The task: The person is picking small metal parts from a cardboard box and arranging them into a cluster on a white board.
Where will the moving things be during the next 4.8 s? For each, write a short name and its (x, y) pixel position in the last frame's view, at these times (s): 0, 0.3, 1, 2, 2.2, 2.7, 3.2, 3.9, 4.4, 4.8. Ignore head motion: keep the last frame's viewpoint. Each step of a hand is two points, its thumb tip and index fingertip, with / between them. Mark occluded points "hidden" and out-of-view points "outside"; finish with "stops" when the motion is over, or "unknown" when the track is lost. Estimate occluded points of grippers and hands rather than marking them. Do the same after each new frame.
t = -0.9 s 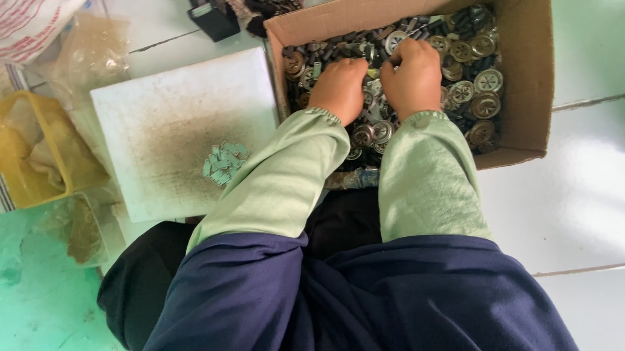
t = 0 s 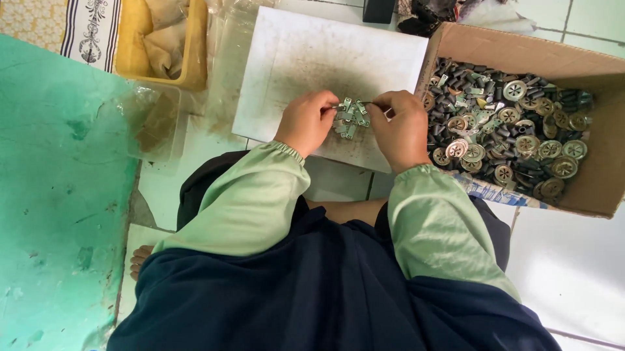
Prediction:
left hand: (333, 111)/(335, 102) (330, 107)/(329, 98) (448, 134)/(458, 135) (442, 138)/(442, 140) (436, 137)/(441, 140) (438, 141)/(442, 139) (436, 137)/(440, 140) (431, 122)/(439, 131) (430, 135)/(438, 137) (446, 144)/(437, 151)
right hand: (371, 107)/(375, 102) (366, 107)/(366, 101) (507, 110)/(504, 102) (452, 104)/(469, 102) (470, 109)/(470, 110) (477, 94)/(479, 87) (459, 100)/(460, 93) (495, 101)/(492, 97) (474, 107)/(478, 108) (469, 109)/(472, 104)

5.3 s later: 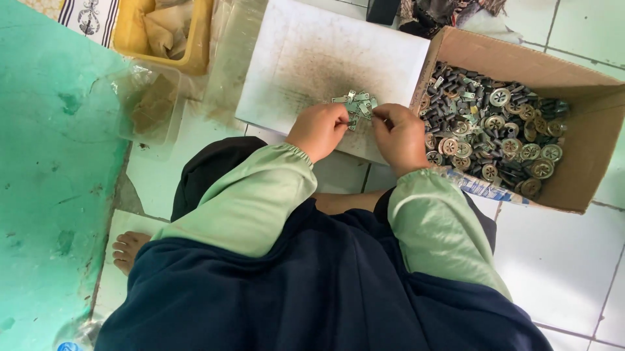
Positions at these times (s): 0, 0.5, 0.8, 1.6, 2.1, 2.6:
left hand: (343, 126)/(343, 123) (394, 140)/(395, 138) (447, 144)/(444, 153) (445, 120)/(450, 126) (451, 120)/(464, 123) (463, 119)/(471, 119)
right hand: (377, 119)/(374, 110) (501, 105)/(503, 95) (499, 114)/(488, 110) (505, 112)/(506, 111) (509, 108)/(511, 110) (513, 105)/(514, 105)

